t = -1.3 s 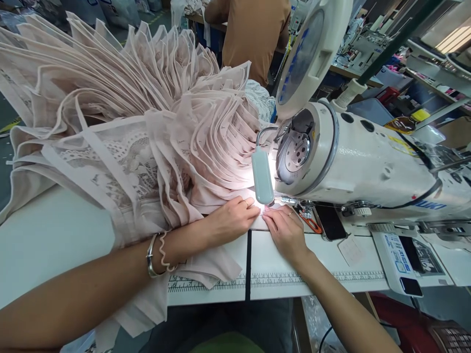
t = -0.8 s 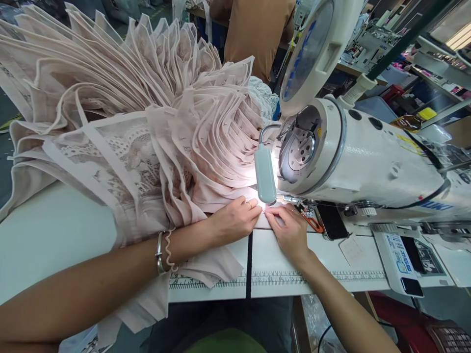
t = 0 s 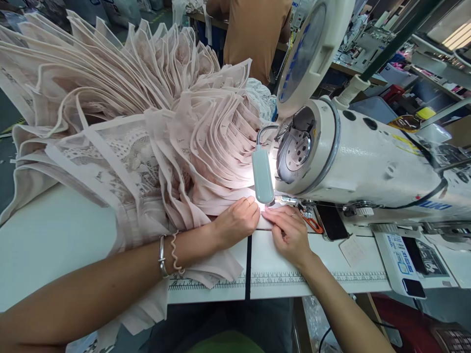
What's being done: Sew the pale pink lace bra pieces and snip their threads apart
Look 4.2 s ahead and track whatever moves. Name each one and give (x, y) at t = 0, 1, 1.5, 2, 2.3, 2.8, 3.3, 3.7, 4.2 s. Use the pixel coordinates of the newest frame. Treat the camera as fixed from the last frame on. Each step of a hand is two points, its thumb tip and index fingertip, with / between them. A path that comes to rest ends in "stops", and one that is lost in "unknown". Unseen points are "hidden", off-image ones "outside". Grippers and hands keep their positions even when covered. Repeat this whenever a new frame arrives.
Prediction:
left hand: (256, 211)/(253, 220) (246, 211)/(259, 212) (247, 210)/(259, 210) (252, 202)/(257, 204) (256, 200)/(260, 196) (248, 198)/(250, 203) (246, 203)/(245, 210) (253, 190)/(259, 188) (250, 192)/(254, 196)
right hand: (278, 221)/(261, 215) (277, 218)/(260, 217) (277, 218)/(261, 213) (275, 213)/(260, 205) (276, 211)/(260, 199) (278, 204)/(270, 196) (277, 202)/(269, 193) (275, 204)/(264, 199) (282, 211)/(264, 197)

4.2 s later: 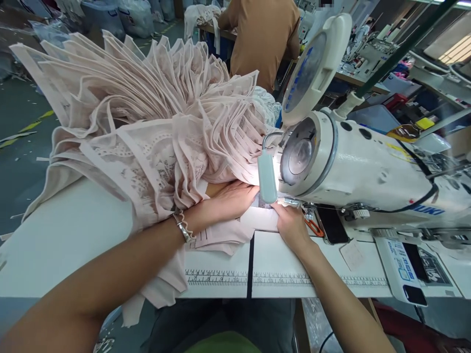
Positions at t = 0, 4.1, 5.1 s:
bundle of pale pink lace bra pieces: (158, 123) (136, 153) (147, 147)
left hand: (254, 194)/(257, 198) (219, 193)/(229, 195) (245, 240)/(266, 238)
right hand: (284, 213)/(266, 200) (312, 219)/(310, 212) (265, 248)/(264, 254)

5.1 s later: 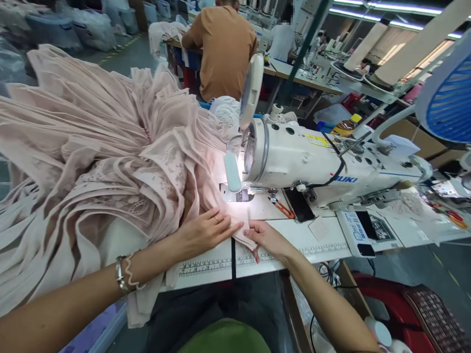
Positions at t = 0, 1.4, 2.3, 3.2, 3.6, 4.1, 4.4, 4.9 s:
pale pink lace bra piece: (238, 226) (239, 209) (243, 212) (245, 211) (239, 205) (244, 213) stops
left hand: (224, 229)/(242, 225) (231, 218)/(233, 219) (228, 216)/(237, 214) (233, 218)/(241, 208) (224, 207)/(237, 202) (231, 217)/(244, 208) (235, 215)/(243, 211) (233, 213)/(237, 216)
right hand: (240, 231)/(243, 239) (253, 211)/(244, 210) (252, 206)/(248, 204) (261, 204)/(255, 204) (247, 202)/(246, 203) (249, 203)/(247, 207) (248, 212)/(242, 202) (251, 205)/(241, 199)

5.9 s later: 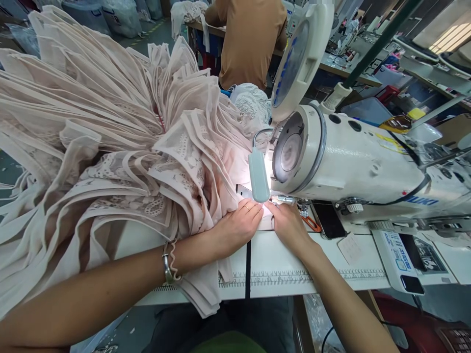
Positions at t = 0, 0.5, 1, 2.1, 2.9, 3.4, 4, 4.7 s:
left hand: (255, 218)/(261, 215) (255, 215)/(260, 213) (246, 205)/(248, 212) unknown
right hand: (275, 210)/(260, 202) (274, 210)/(261, 206) (278, 212)/(260, 205) (272, 213)/(263, 209) (269, 213)/(264, 215) (276, 219)/(261, 214) stops

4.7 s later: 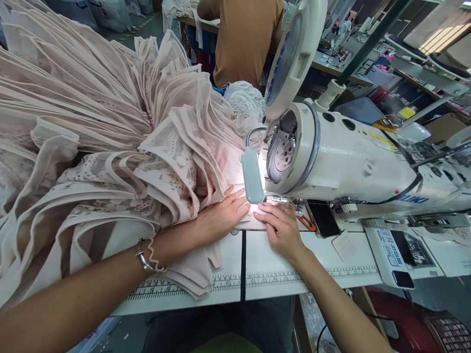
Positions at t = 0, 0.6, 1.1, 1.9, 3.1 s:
left hand: (240, 210)/(246, 212) (246, 213)/(243, 219) (236, 213)/(239, 222) (234, 195)/(241, 196) (243, 211)/(238, 222)
right hand: (270, 218)/(254, 216) (269, 215)/(253, 206) (271, 213)/(253, 200) (273, 208)/(257, 201) (273, 213)/(257, 198)

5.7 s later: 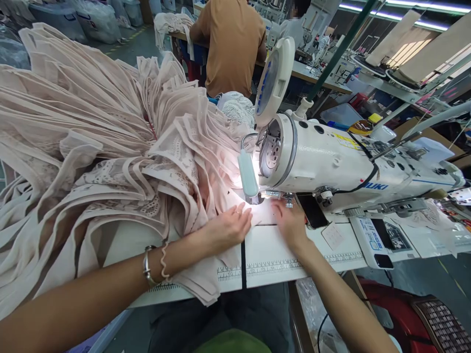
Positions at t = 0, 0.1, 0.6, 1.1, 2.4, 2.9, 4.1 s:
left hand: (243, 224)/(253, 216) (248, 232)/(256, 223) (241, 219)/(249, 210) (241, 218)/(250, 210) (245, 218)/(250, 218) stops
right hand: (271, 207)/(266, 207) (265, 211)/(260, 212) (265, 209)/(262, 210) (259, 206)/(259, 206) (253, 219)/(249, 206) (261, 209)/(249, 201) (266, 207)/(251, 200)

